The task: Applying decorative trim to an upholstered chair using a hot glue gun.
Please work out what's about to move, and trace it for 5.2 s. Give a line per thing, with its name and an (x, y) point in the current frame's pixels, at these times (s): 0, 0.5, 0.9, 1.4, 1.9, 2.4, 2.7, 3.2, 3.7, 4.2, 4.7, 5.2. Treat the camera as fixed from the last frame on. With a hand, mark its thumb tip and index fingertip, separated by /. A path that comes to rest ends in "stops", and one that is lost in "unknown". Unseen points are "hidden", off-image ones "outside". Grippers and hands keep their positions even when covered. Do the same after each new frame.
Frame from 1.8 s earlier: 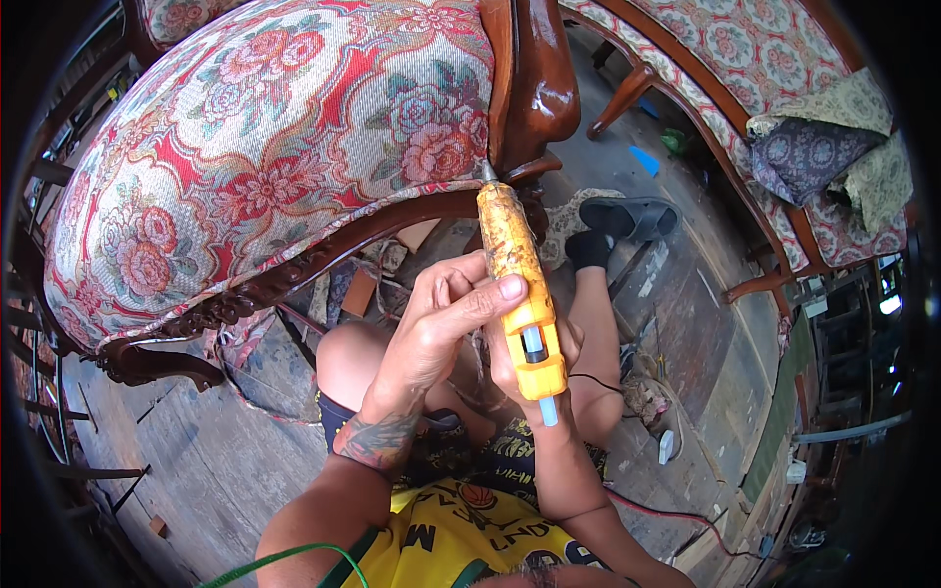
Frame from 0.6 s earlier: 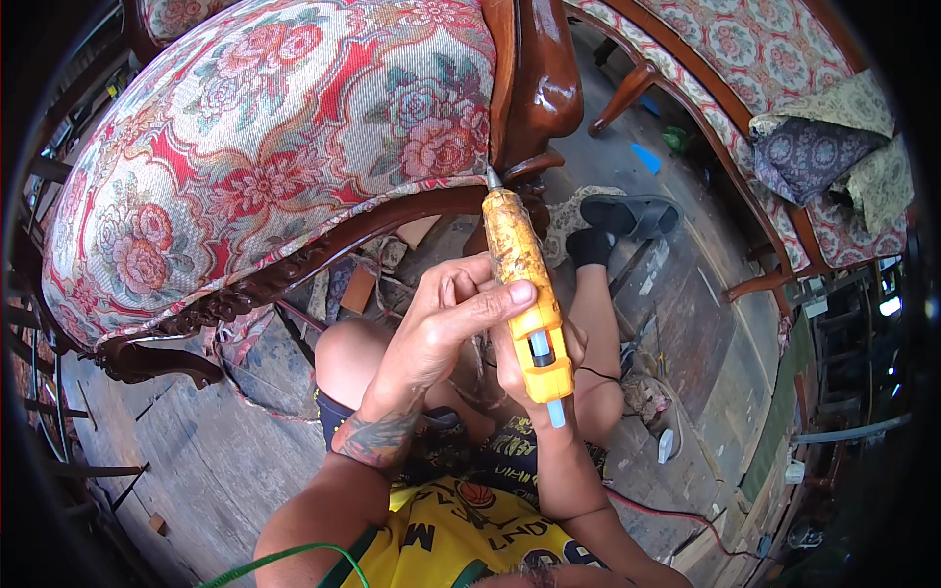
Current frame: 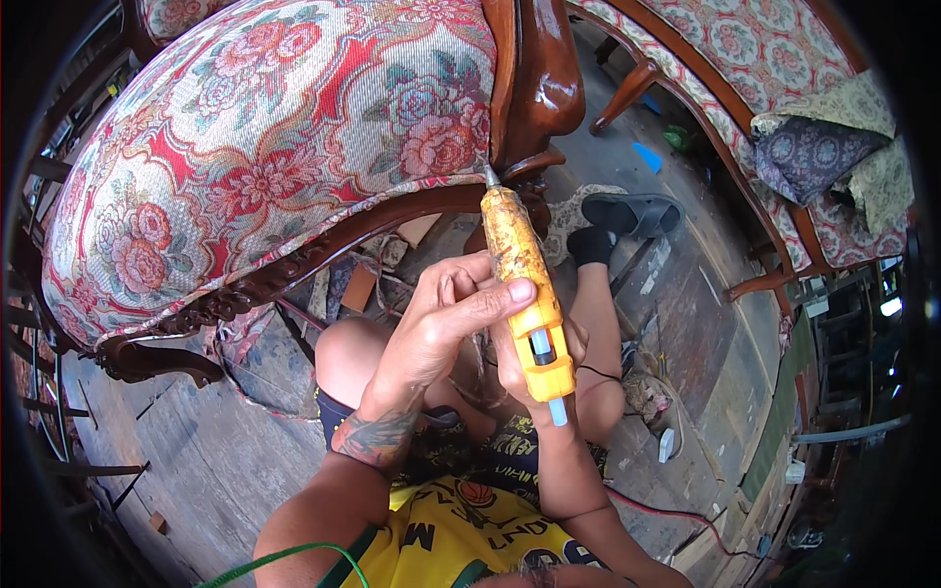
yellow hot glue gun: (526, 291) (528, 295) (529, 292) (535, 295) (715, 313) (676, 430) (630, 431) (617, 452) (635, 469) stops
floral fabric trim cord: (448, 181) (448, 181) (448, 181) (448, 181) (448, 181) (448, 181) (448, 181) (448, 181) (448, 181) (527, 253) (546, 257) (533, 270)
left hand: (525, 286)/(546, 272) (525, 287)/(545, 274) (525, 285)/(546, 273) (527, 288)/(545, 276) (563, 371)/(573, 275) (555, 393)/(577, 352) (471, 442)/(518, 396) (436, 440)/(454, 393) (459, 339)/(439, 311) (464, 277)/(463, 257) (485, 292)/(550, 259) (498, 275)/(537, 254)
right hand: (490, 319)/(507, 296) (490, 320)/(506, 297) (489, 321)/(506, 299) (492, 316)/(510, 296) (707, 364)/(677, 279) (659, 419)/(676, 414) (611, 440)/(648, 425) (593, 451)/(632, 458) (563, 308)/(573, 290) (515, 255)/(526, 253) (514, 308)/(532, 299) (540, 218)/(484, 237)

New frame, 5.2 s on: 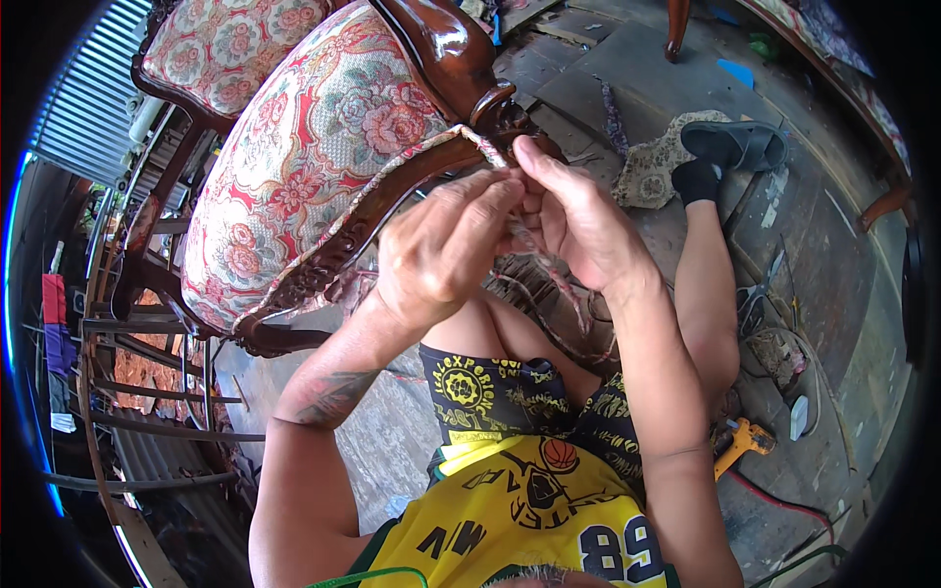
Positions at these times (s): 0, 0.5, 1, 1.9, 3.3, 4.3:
floral fabric trim cord: (515, 198) (547, 132) (536, 128) (538, 131) (503, 132) (431, 194)
left hand: (494, 212)/(511, 182) (450, 156)/(443, 138) (459, 158)/(458, 136) (452, 166)/(465, 140) (478, 145)/(458, 132) (429, 169)/(433, 129)
right hand: (527, 149)/(487, 183) (524, 141)/(523, 117) (530, 132)/(518, 106) (543, 125)/(531, 109) (512, 134)/(489, 113) (456, 156)/(461, 132)

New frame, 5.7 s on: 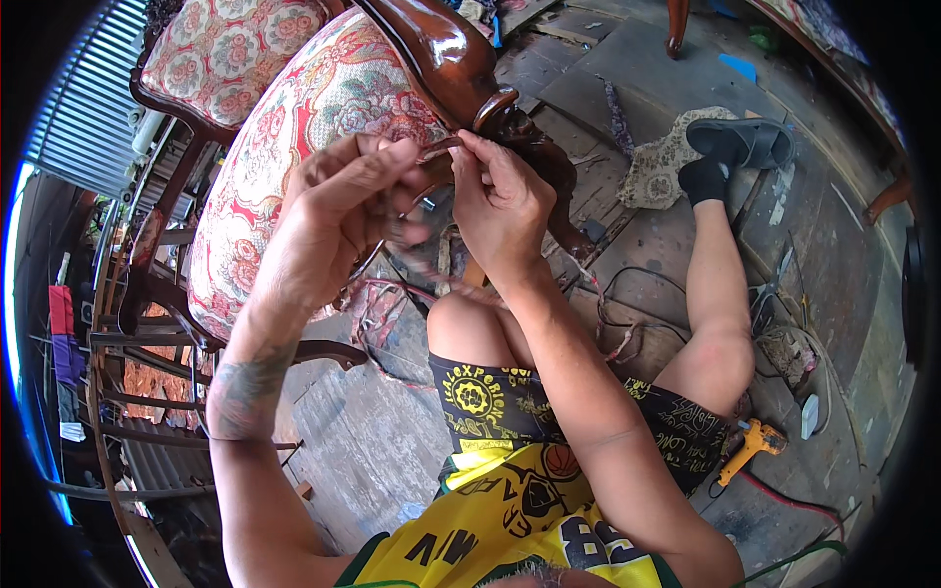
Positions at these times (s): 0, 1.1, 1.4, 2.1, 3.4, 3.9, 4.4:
floral fabric trim cord: (419, 162) (414, 205) (415, 203) (419, 204) (426, 202) (420, 198) (417, 198)
left hand: (403, 163)/(404, 146) (387, 128)/(428, 103) (400, 124)/(430, 97) (409, 131)/(446, 99) (382, 139)/(427, 95) (392, 132)/(427, 93) (393, 141)/(429, 96)
right hand: (456, 152)/(462, 139) (458, 148)/(468, 141) (463, 146)/(470, 134) (464, 151)/(470, 143) (474, 169)/(456, 136) (467, 162)/(456, 143) (467, 140)/(470, 130)

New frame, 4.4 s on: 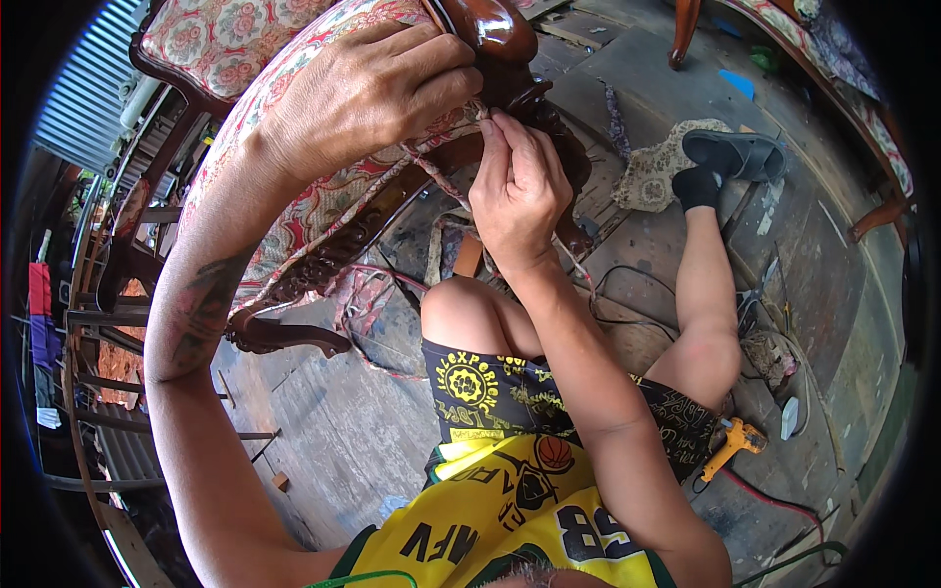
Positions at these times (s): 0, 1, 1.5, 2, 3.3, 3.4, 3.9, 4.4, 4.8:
left hand: (419, 116)/(464, 75) (429, 112)/(481, 74) (418, 101)/(461, 71) (433, 84)/(454, 65) (421, 92)/(452, 84) (420, 89)/(453, 81) (420, 111)/(453, 85) (465, 111)/(451, 94) (469, 112)/(444, 100)

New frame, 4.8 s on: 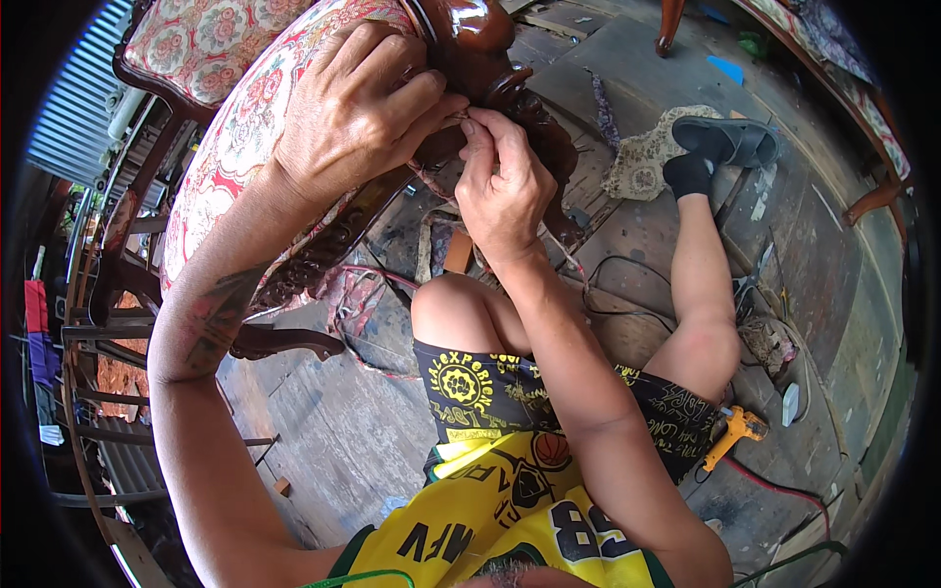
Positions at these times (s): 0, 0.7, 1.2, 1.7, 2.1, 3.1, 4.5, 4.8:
floral fabric trim cord: (428, 178) (433, 183) (434, 185) (424, 176) (415, 175) (419, 161) stops
left hand: (450, 104)/(423, 92) (453, 104)/(442, 82) (460, 102)/(448, 79) (426, 106)/(442, 73) (398, 107)/(440, 69) (396, 90)/(435, 65) (387, 77)/(423, 57) (388, 76)/(413, 65)
right hand: (477, 124)/(477, 114) (478, 116)/(490, 114) (471, 116)/(485, 118) (465, 115)/(480, 123) (465, 116)/(480, 126) (475, 117)/(468, 102) (476, 125)/(452, 101) (475, 126)/(451, 101)

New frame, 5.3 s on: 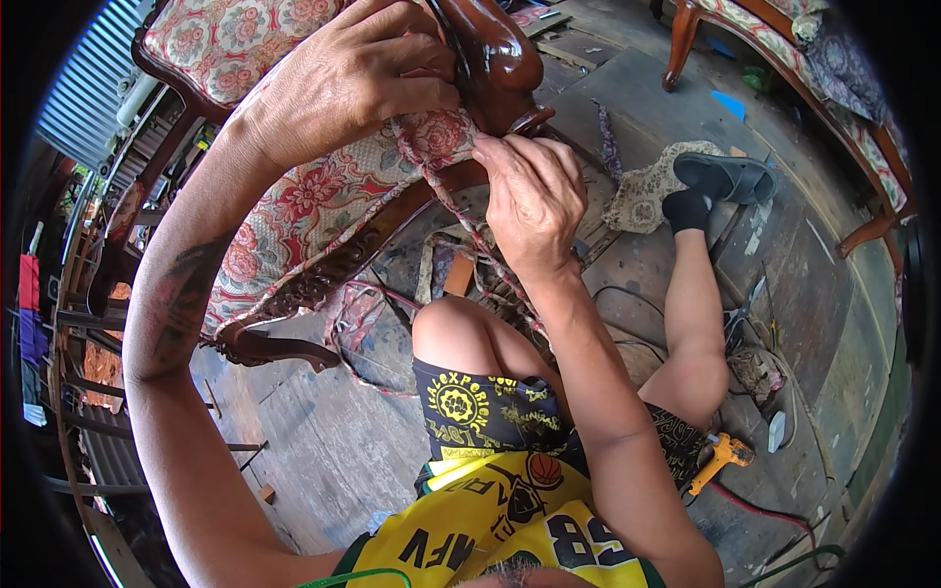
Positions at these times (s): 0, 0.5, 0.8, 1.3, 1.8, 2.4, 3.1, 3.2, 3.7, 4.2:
floral fabric trim cord: (437, 187) (442, 182) (443, 183) (429, 180) (441, 170) (448, 170) (447, 175) (448, 174) stops
left hand: (419, 100)/(454, 86) (409, 85)/(414, 69) (405, 87)/(416, 74) (392, 70)/(432, 66) (393, 71)/(447, 70) (422, 91)/(452, 80) (422, 90)/(449, 65) (429, 89)/(446, 66) (441, 84)/(439, 61) (440, 85)/(449, 59)

